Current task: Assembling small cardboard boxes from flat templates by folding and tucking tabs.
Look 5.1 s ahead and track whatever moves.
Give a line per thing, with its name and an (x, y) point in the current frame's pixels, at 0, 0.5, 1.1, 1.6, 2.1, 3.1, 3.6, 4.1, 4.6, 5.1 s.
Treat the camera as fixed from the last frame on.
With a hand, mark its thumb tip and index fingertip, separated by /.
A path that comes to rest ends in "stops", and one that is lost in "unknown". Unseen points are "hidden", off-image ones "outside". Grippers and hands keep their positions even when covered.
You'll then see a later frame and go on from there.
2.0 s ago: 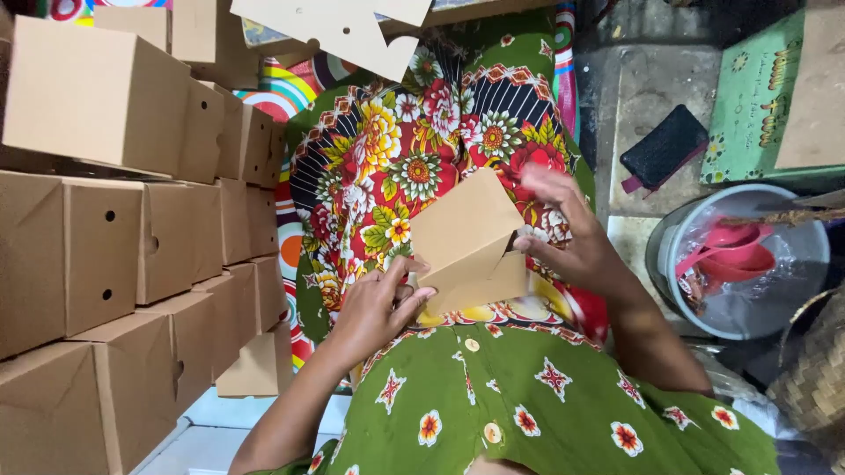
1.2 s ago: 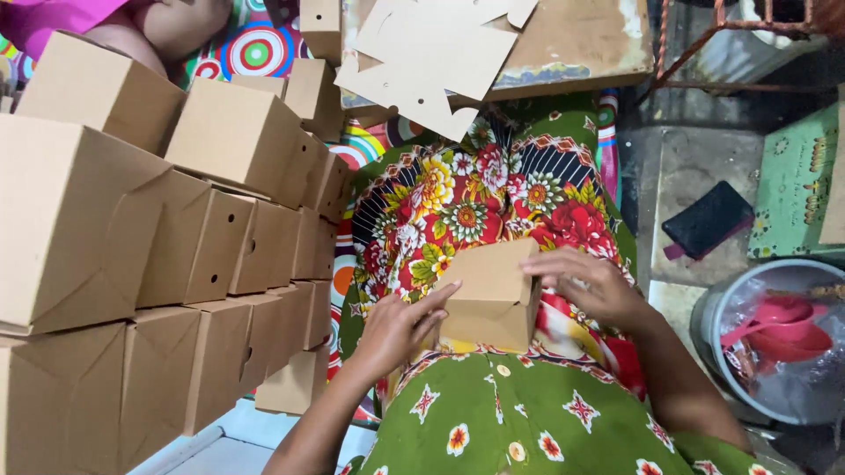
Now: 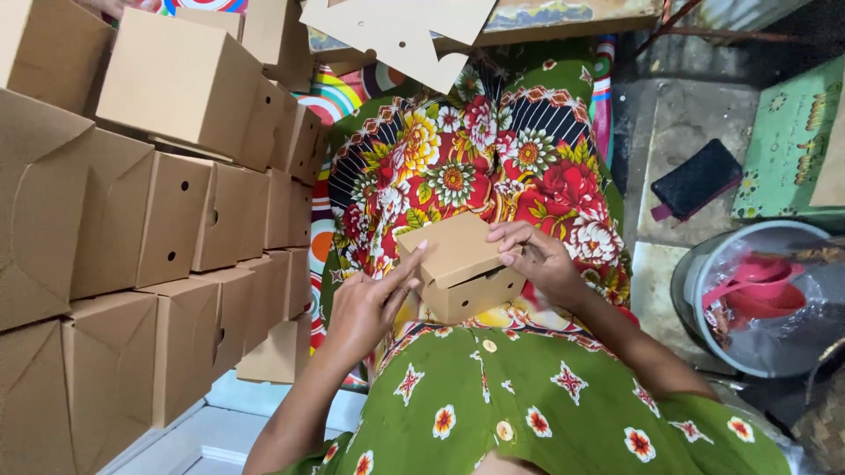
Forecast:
small brown cardboard box: (461, 267) (457, 266) (456, 266) (454, 260) (470, 242) (98, 73) stops
die-cut cardboard box template: (396, 29) (396, 29) (396, 29) (396, 29) (396, 29) (396, 29) outside (494, 193) (488, 220) (493, 204)
left hand: (413, 286)/(422, 248) (425, 307)/(424, 260) (429, 305)/(430, 262) (425, 300)/(431, 268) (420, 306)/(434, 283) (401, 320)/(412, 300) (411, 308)/(427, 292) (415, 300)/(427, 288) (413, 309)/(423, 301) (409, 309)/(425, 289)
right hand: (500, 258)/(501, 253) (490, 268)/(481, 254) (482, 277)/(469, 262) (452, 286)/(449, 280) (496, 247)/(484, 222) (247, 31)/outside (445, 56)/(429, 42) (601, 257)/(577, 262) (509, 305)/(492, 292) (537, 284)/(519, 279)

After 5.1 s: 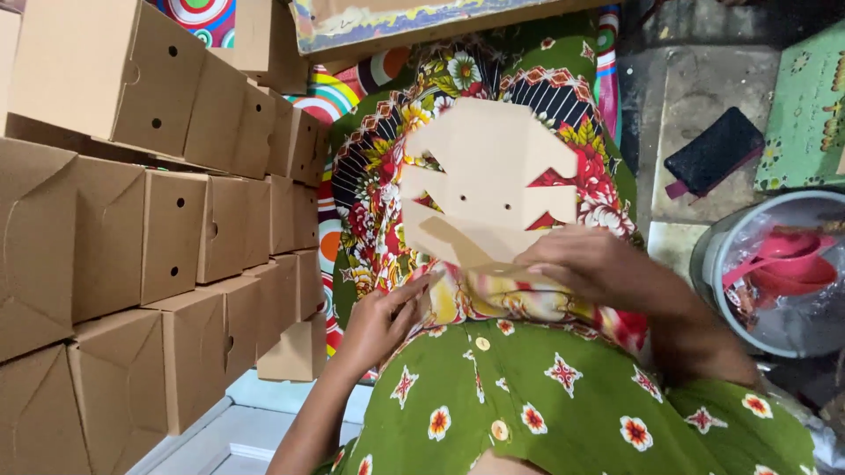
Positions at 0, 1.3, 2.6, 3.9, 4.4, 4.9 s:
die-cut cardboard box template: (488, 191) (486, 205) (503, 225) (454, 229) (481, 227) (444, 233)
left hand: (414, 304)/(429, 282) (415, 288)/(423, 257) (456, 286)/(460, 262) (490, 263)/(492, 257) (421, 301)/(440, 267) (430, 289)/(436, 284)
right hand: (540, 271)/(522, 267) (530, 247)/(513, 242) (643, 297)/(620, 280) (519, 261)/(507, 238) (573, 231)/(560, 205) (513, 269)/(494, 253)

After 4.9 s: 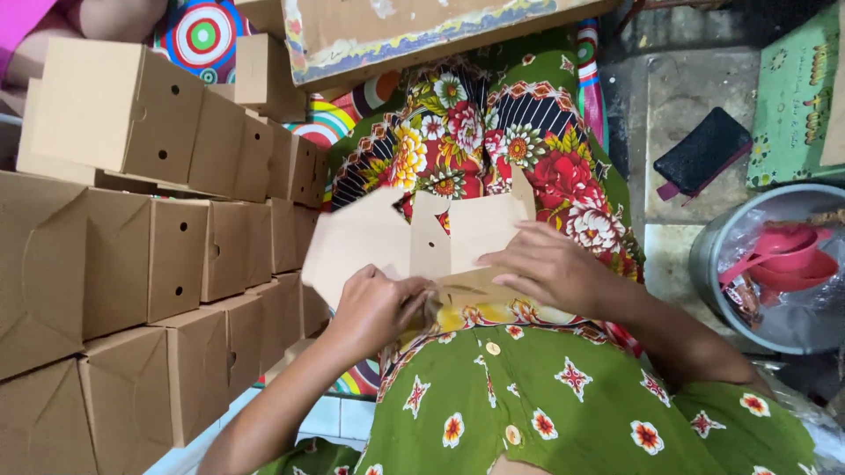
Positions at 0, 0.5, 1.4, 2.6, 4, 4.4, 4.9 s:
die-cut cardboard box template: (429, 244) (426, 244) (412, 243) (420, 232) (506, 206) (523, 205) (515, 212)
left hand: (422, 300)/(429, 295) (421, 299)/(417, 298) (420, 298)/(420, 306) (451, 293)/(425, 304) (429, 283)/(453, 255) (400, 289)/(424, 233) (409, 303)/(424, 251)
right hand: (499, 277)/(481, 263) (493, 288)/(485, 277) (476, 294)/(473, 276) (466, 292)/(442, 264) (521, 287)/(528, 272) (458, 262)/(440, 241) (573, 290)/(563, 262)

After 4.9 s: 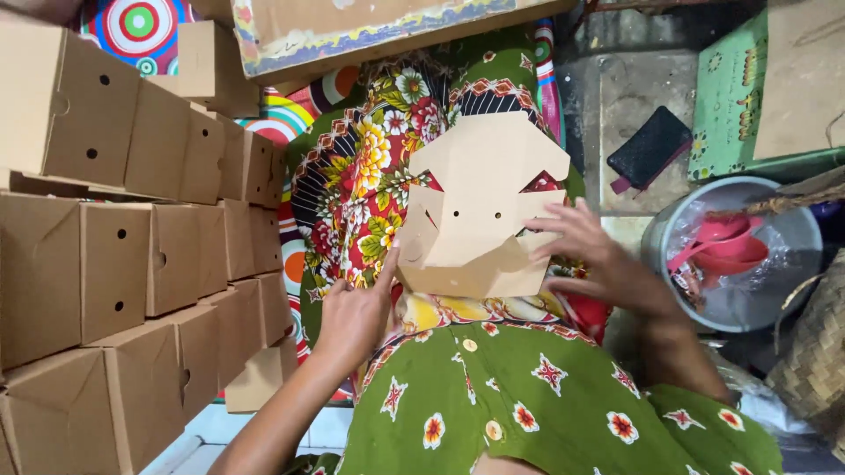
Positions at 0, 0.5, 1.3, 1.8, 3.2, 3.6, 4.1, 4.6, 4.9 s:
die-cut cardboard box template: (482, 211) (474, 208) (463, 233) (473, 230) (424, 229) (417, 241) (405, 238) (403, 252) (412, 246)
left hand: (378, 305)/(392, 252) (373, 288)/(390, 257) (376, 287)/(381, 291) (386, 302)/(381, 293) (383, 280)/(391, 279) (386, 278)/(393, 281) (369, 278)/(380, 269) (375, 291)/(388, 273) (382, 297)/(396, 280)
right hand: (540, 287)/(530, 260) (427, 278)/(403, 258) (501, 236)/(495, 223) (535, 269)/(522, 261) (463, 258)/(474, 242) (449, 287)/(463, 268) (430, 258)/(434, 241) (437, 269)/(437, 260) (485, 272)/(470, 256)

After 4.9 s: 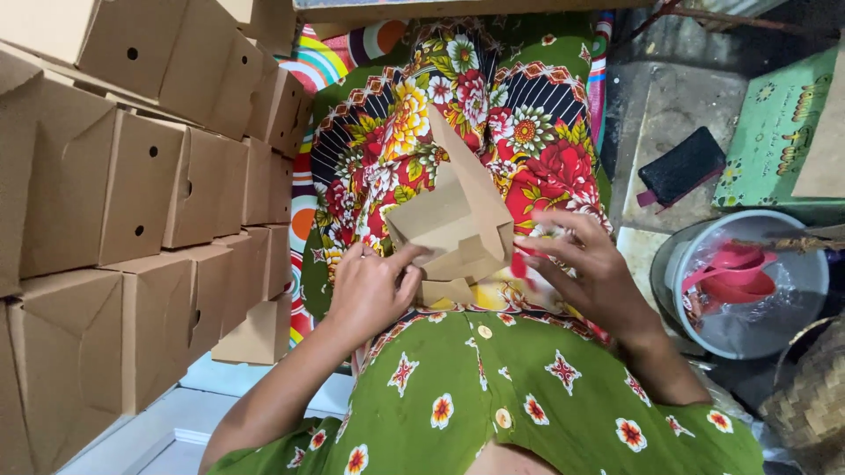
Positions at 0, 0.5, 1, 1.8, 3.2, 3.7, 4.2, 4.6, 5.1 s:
die-cut cardboard box template: (452, 222) (445, 216) (461, 204) (490, 195) (503, 202) (498, 184) (436, 204) (415, 211) (440, 191)
left hand: (413, 269)/(428, 254) (407, 258)/(421, 205) (400, 260)/(411, 202) (420, 255)/(433, 202) (420, 271)/(422, 265) (422, 272)/(427, 263) (426, 272)/(431, 256) (430, 275)/(431, 261) (440, 269)/(440, 264)
right hand: (532, 260)/(520, 241) (462, 277)/(472, 271) (459, 253)/(458, 245) (463, 253)/(459, 250) (551, 256)/(562, 211) (513, 243)/(515, 229) (483, 245)/(469, 234) (480, 244)/(455, 237) (514, 262)/(497, 214)

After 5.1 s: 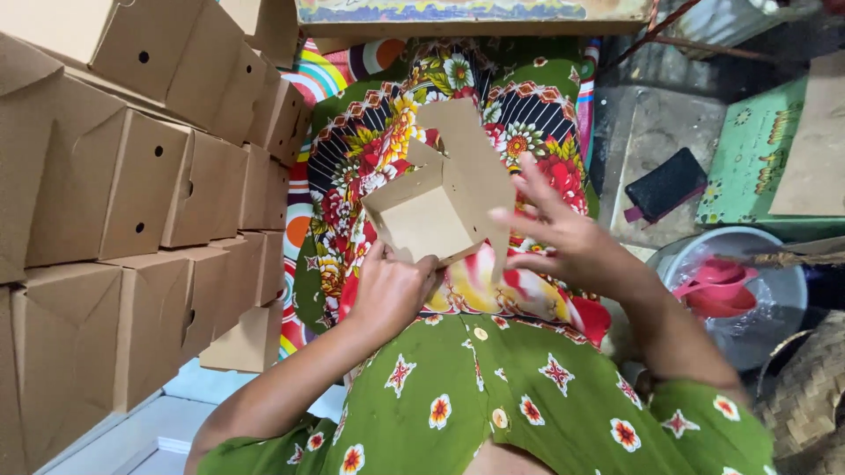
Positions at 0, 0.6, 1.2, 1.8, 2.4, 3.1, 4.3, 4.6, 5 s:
die-cut cardboard box template: (438, 198) (420, 206) (474, 203) (455, 185) (451, 214) (442, 217) (465, 217) (491, 244) (488, 246)
left hand: (437, 274)/(437, 269) (419, 274)/(424, 260) (425, 275)/(425, 276) (431, 292)/(452, 265) (427, 269)/(446, 253) (438, 274)/(456, 260) (436, 283)/(456, 268) (427, 278)/(441, 247) (444, 277)/(450, 232)
right hand: (510, 266)/(494, 218) (443, 245)/(425, 240) (583, 189)/(588, 177) (436, 197)/(432, 198) (485, 249)/(479, 218) (448, 231)/(441, 212) (484, 244)/(475, 220) (492, 261)/(477, 229) (502, 235)/(491, 231)

